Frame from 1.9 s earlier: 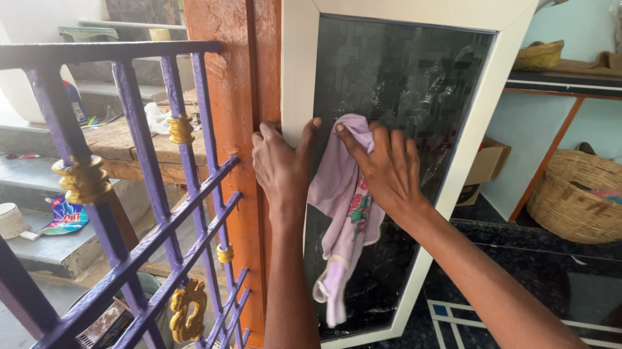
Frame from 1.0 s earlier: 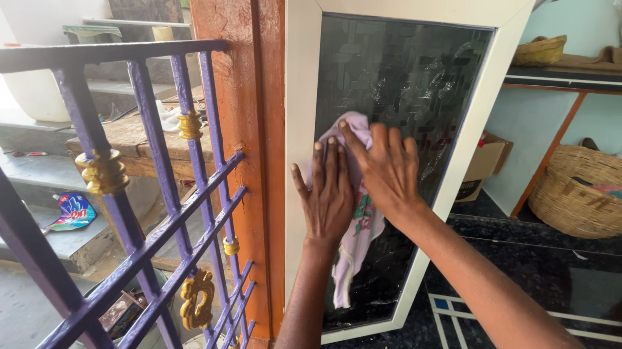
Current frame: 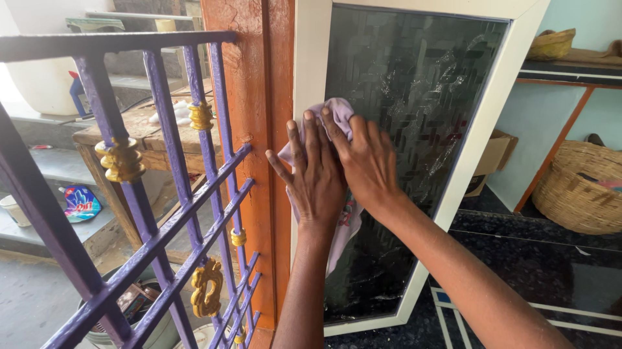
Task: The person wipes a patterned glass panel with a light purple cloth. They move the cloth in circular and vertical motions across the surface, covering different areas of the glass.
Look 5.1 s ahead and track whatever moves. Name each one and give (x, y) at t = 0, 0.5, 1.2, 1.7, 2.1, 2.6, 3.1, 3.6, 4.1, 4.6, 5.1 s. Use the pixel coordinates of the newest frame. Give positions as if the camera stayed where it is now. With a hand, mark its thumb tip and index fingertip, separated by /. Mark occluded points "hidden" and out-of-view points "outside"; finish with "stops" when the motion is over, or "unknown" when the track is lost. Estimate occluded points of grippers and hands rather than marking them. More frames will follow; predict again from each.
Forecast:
light purple cloth: (335, 174) (341, 191) (337, 215) (360, 154) (380, 160) (391, 153) (388, 130) (389, 203) (404, 197) (403, 183) (404, 185)
left hand: (328, 153)/(318, 120) (318, 148)/(303, 112) (321, 180)/(315, 153) (355, 142)/(344, 101) (374, 144)/(367, 105) (368, 133)/(362, 91) (374, 129)/(365, 91) (380, 183)/(375, 156) (391, 164)/(387, 136) (400, 132)/(396, 90) (399, 130)/(403, 89)
right hand: (346, 144)/(326, 111) (333, 119)/(307, 90) (339, 159)/(316, 135) (362, 95)/(347, 57) (386, 99)/(377, 64) (393, 66)/(388, 57) (383, 57)/(382, 50) (385, 143)/(376, 126) (441, 185)/(417, 159) (419, 171)/(417, 143) (414, 170)/(422, 133)

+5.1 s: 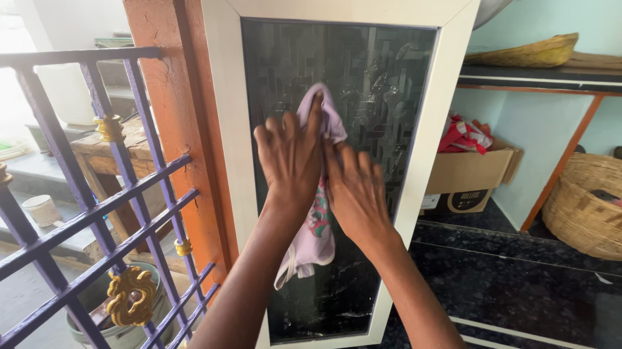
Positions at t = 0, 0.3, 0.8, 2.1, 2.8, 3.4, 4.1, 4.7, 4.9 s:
light purple cloth: (317, 194) (321, 203) (339, 166) (385, 180) (385, 190) (355, 180) (361, 173) (368, 198) (375, 203)
left hand: (314, 137)/(313, 94) (323, 140)/(313, 101) (338, 132)/(337, 88) (382, 140)/(391, 90) (379, 143)/(391, 90) (348, 131)/(349, 82) (340, 129)/(355, 72) (361, 154)/(363, 110) (365, 171)/(352, 139)
right hand: (330, 178)/(333, 140) (329, 186)/(337, 140) (331, 184)/(339, 149) (383, 164)/(412, 119) (386, 174)/(404, 129) (359, 182)/(375, 133) (365, 175)/(382, 129) (370, 175)/(382, 140) (378, 163)/(392, 130)

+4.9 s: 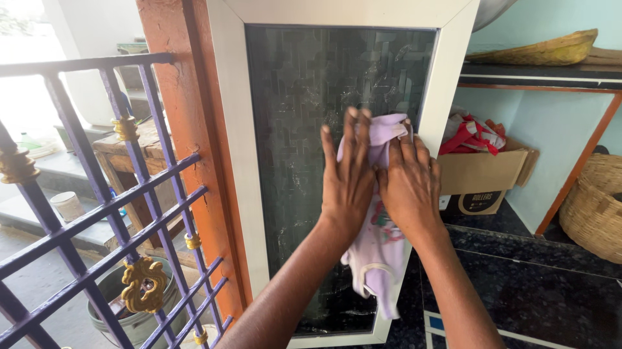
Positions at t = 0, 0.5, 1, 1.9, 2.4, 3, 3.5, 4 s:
light purple cloth: (377, 208) (377, 189) (310, 159) (363, 238) (369, 258) (373, 260) (374, 260) (390, 262)
left hand: (368, 176)/(355, 145) (354, 161)/(355, 128) (267, 156)/(260, 119) (337, 231)/(343, 198) (349, 244)/(356, 214) (353, 255)/(362, 227) (362, 240)/(369, 212) (385, 241)/(392, 210)
right hand: (380, 169)/(395, 137) (361, 131)/(397, 93) (263, 109)/(281, 75) (352, 192)/(368, 185) (360, 210)/(373, 200) (365, 216)/(383, 196) (383, 206)/(391, 187) (393, 215)/(396, 194)

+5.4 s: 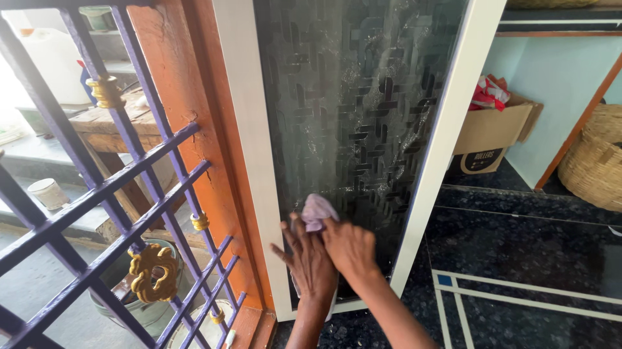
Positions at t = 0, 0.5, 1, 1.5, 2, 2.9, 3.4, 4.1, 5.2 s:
light purple cloth: (320, 228) (387, 235) (307, 209) (317, 273) (310, 257) (302, 271) (300, 303) (320, 290) (360, 279)
left hand: (317, 244)/(307, 221) (382, 232)/(388, 210) (292, 195)/(284, 169) (318, 299)/(319, 279) (308, 287)/(318, 270) (312, 278)/(311, 267) (307, 327)/(304, 307) (315, 316)/(317, 299) (351, 308)/(352, 286)
right hand: (325, 230)/(328, 218) (389, 220)/(403, 195) (315, 170)/(323, 143) (311, 244)/(301, 231) (311, 247)/(303, 232) (311, 280)/(308, 264) (313, 318)/(306, 299) (331, 304)/(334, 281) (358, 292)/(368, 272)

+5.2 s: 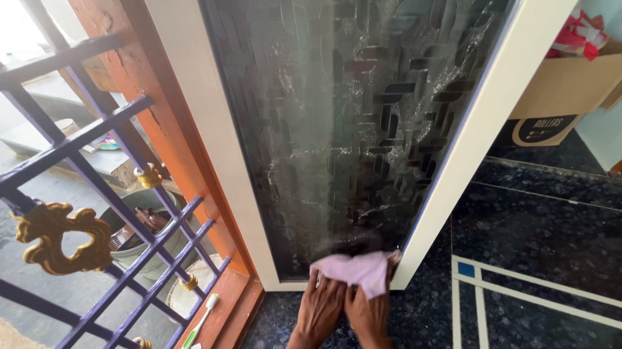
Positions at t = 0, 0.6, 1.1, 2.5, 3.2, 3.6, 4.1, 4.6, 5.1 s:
light purple cloth: (356, 269) (364, 274) (363, 247) (330, 219) (327, 204) (316, 56) (335, 221) (328, 81) (340, 220)
left hand: (341, 301)/(346, 276) (340, 278)/(350, 261) (351, 270)/(361, 245) (307, 245)/(306, 219) (321, 250)/(320, 214) (271, 136)/(263, 93) (299, 256)/(308, 228) (300, 133)/(279, 88) (313, 252)/(313, 226)
right hand: (350, 284)/(366, 263) (355, 289)/(370, 277) (357, 260)/(383, 240) (316, 230)/(330, 197) (281, 200)/(294, 176) (268, 25)/outside (303, 212)/(315, 198) unknown

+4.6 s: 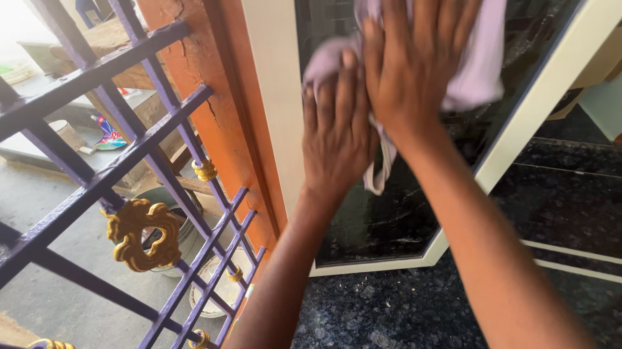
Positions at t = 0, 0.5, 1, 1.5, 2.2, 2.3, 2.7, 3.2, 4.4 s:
light purple cloth: (408, 63) (384, 203) (379, 235) (381, 241) outside outside (373, 12) outside outside
white-framed patterned glass panel: (408, 63) (408, 63) (408, 63) (408, 63) (408, 63) (408, 63) (408, 63) (408, 63) (440, 97)
left hand: (370, 117)/(356, 71) (354, 236)/(354, 211) (347, 262)/(354, 243) (342, 264)/(360, 242) (341, 42)/outside (338, 37)/outside (331, 98)/(324, 23) (309, 60)/(261, 2) outside

